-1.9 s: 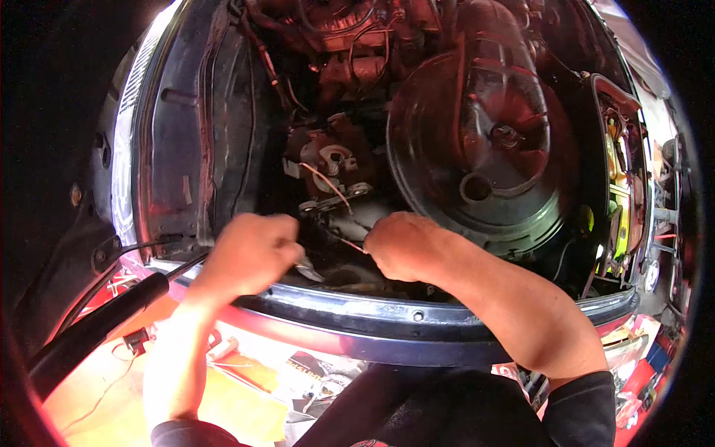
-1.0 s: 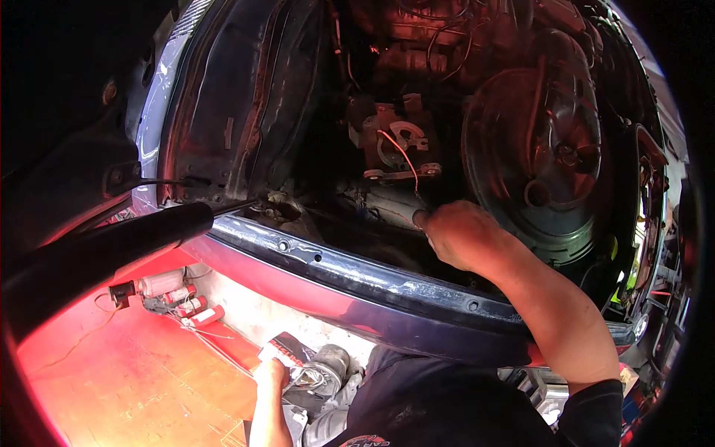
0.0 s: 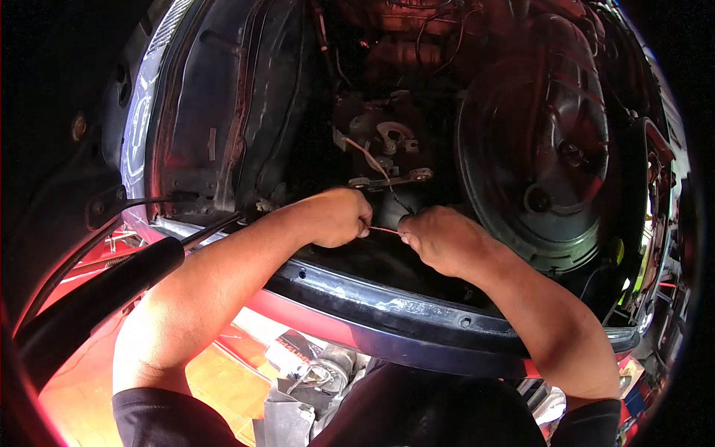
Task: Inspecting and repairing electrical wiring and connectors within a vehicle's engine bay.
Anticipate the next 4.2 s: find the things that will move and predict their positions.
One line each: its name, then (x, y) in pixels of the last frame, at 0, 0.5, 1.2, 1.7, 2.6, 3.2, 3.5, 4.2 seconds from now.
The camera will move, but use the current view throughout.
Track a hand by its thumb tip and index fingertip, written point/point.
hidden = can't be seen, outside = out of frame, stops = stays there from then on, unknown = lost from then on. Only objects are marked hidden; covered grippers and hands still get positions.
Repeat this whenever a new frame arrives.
two-lead wire pigtail with black sleeve: (399, 202) (401, 205) (399, 205) (396, 203) (395, 205) (389, 213) (385, 212) (384, 207)
left hand: (364, 232)/(361, 230) (364, 234)/(362, 233) (363, 233)/(373, 231) (365, 231)/(370, 236) (369, 237)/(370, 232) (367, 235)/(366, 235) (326, 222)/(328, 221) (325, 207)/(329, 201)
right hand: (412, 235)/(407, 234) (417, 238)/(416, 239) (413, 236)/(413, 238) (412, 235)/(415, 236) (412, 240)/(416, 242) (404, 247)/(416, 254) (412, 255)/(419, 258) (405, 241)/(408, 251)

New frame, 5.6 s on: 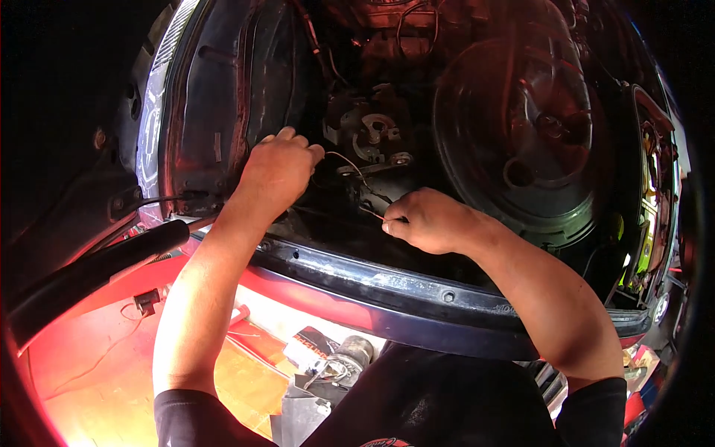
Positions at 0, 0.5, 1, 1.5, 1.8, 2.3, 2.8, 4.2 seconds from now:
two-lead wire pigtail with black sleeve: (373, 193) (370, 194) (373, 194) (370, 196) (373, 191) (414, 146) (421, 141) (371, 195)
thin black harness wire: hidden (324, 194) (314, 166) (323, 190) (322, 191) (315, 168) (313, 165) (365, 211)
left hand: (304, 167)/(309, 152) (305, 192)/(292, 197) (291, 163)/(279, 177) (306, 186)/(298, 185) (309, 188)/(299, 189) (299, 159)/(284, 161) (307, 173)/(307, 140) (352, 215)/(348, 207)
right hand: (390, 225)/(391, 228) (386, 225)/(388, 225) (391, 224)/(395, 230) (388, 226)/(390, 228) (405, 228)/(410, 229) (433, 202)/(441, 201) (435, 191)/(446, 189) (383, 216)/(385, 222)

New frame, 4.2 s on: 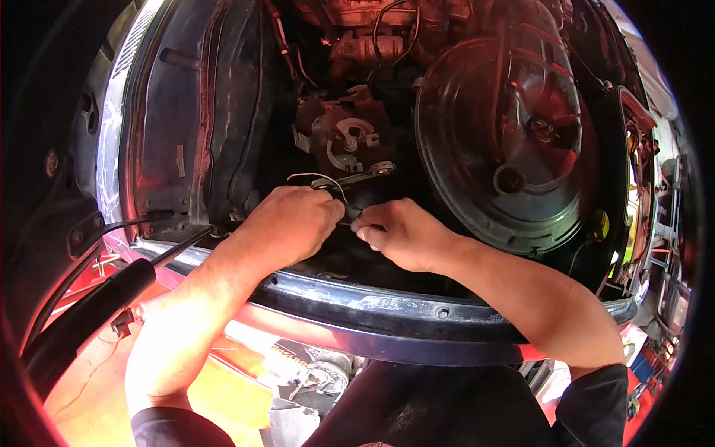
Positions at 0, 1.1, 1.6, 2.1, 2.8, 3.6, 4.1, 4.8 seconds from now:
two-lead wire pigtail with black sleeve: (349, 207) (352, 206) (345, 200) (343, 196) (354, 216) (363, 220) stops
thin black harness wire: (343, 223) (295, 206) (355, 229) (304, 191) (326, 205) (352, 220) stops
left hand: (329, 229)/(324, 221) (298, 214)/(280, 217) (342, 232)/(331, 227) (297, 196)/(292, 182) (339, 225)/(337, 221) (351, 227)/(347, 217) (344, 218)/(342, 216) (349, 226)/(347, 223)

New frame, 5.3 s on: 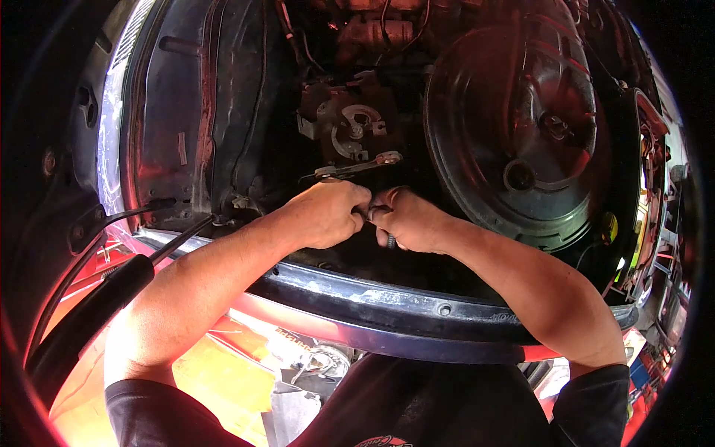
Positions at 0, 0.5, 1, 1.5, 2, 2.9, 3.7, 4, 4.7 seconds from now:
two-lead wire pigtail with black sleeve: (373, 208) (372, 208) (374, 209) (373, 208) (380, 207) (375, 210) (380, 211) (373, 209) (362, 220)
left hand: (355, 218)/(357, 213) (352, 209)/(350, 207) (355, 214)/(358, 211) (355, 212)/(357, 207) (354, 215)/(353, 204) (363, 221)/(361, 218) (358, 229)/(352, 218) (358, 214)/(354, 218) (353, 231)/(355, 231)
right hand: (369, 213)/(371, 225) (371, 206)/(369, 216) (373, 209)/(375, 222) (371, 207)/(370, 218) (374, 206)/(373, 221) (373, 210)/(375, 223) (375, 214)/(379, 224) (374, 214)/(376, 222) (368, 228)/(365, 231)

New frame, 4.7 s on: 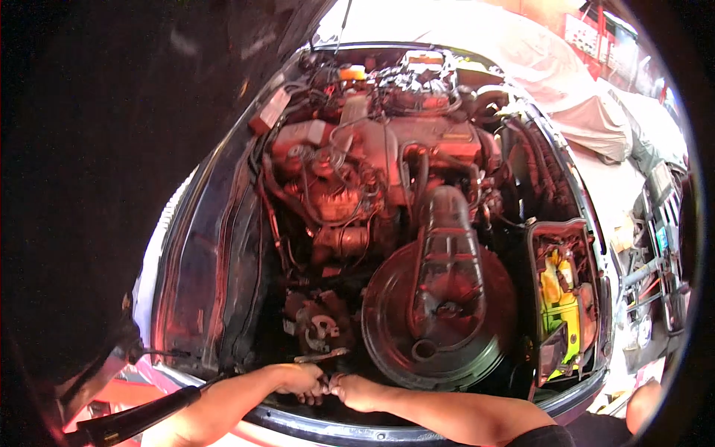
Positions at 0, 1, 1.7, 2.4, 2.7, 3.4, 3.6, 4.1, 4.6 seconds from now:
two-lead wire pigtail with black sleeve: (331, 386) (340, 379) (343, 378) (344, 376) (341, 375) (340, 375) (345, 378) (337, 379) (343, 378)
left hand: (324, 392)/(326, 393) (333, 379)/(333, 387) (333, 388)/(330, 384) (333, 384)/(324, 380) (324, 386)/(330, 386) (328, 380)/(329, 382) (328, 383)/(329, 378) (327, 382)/(327, 386) (332, 385)/(327, 377)
right hand: (335, 391)/(333, 392) (344, 386)/(340, 388) (347, 387)/(343, 389) (341, 378)/(341, 385) (338, 378)/(340, 385) (340, 375)/(341, 382) (342, 381)/(342, 386) (335, 379)/(335, 386) (342, 384)/(341, 386)

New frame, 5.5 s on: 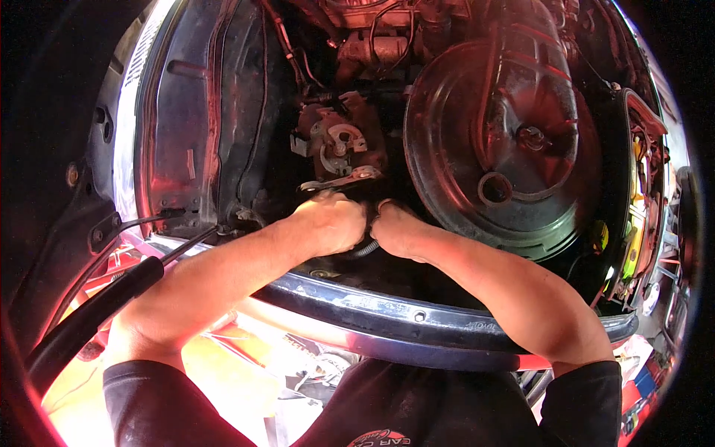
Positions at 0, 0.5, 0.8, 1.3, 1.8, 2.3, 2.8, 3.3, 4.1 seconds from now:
left hand: (346, 233)/(345, 222) (348, 220)/(351, 229) (349, 217)/(352, 224) (350, 214)/(357, 219) (355, 208)/(358, 219) (352, 204)/(361, 221) (349, 199)/(361, 219) (349, 199)/(355, 213) (353, 212)/(354, 220)
right hand: (376, 217)/(372, 216) (367, 217)/(360, 219) (371, 214)/(366, 217) (372, 212)/(367, 215) (373, 214)/(369, 219) (375, 214)/(367, 202) (377, 215)/(361, 207) (372, 218)/(365, 215) (367, 221)/(364, 229)

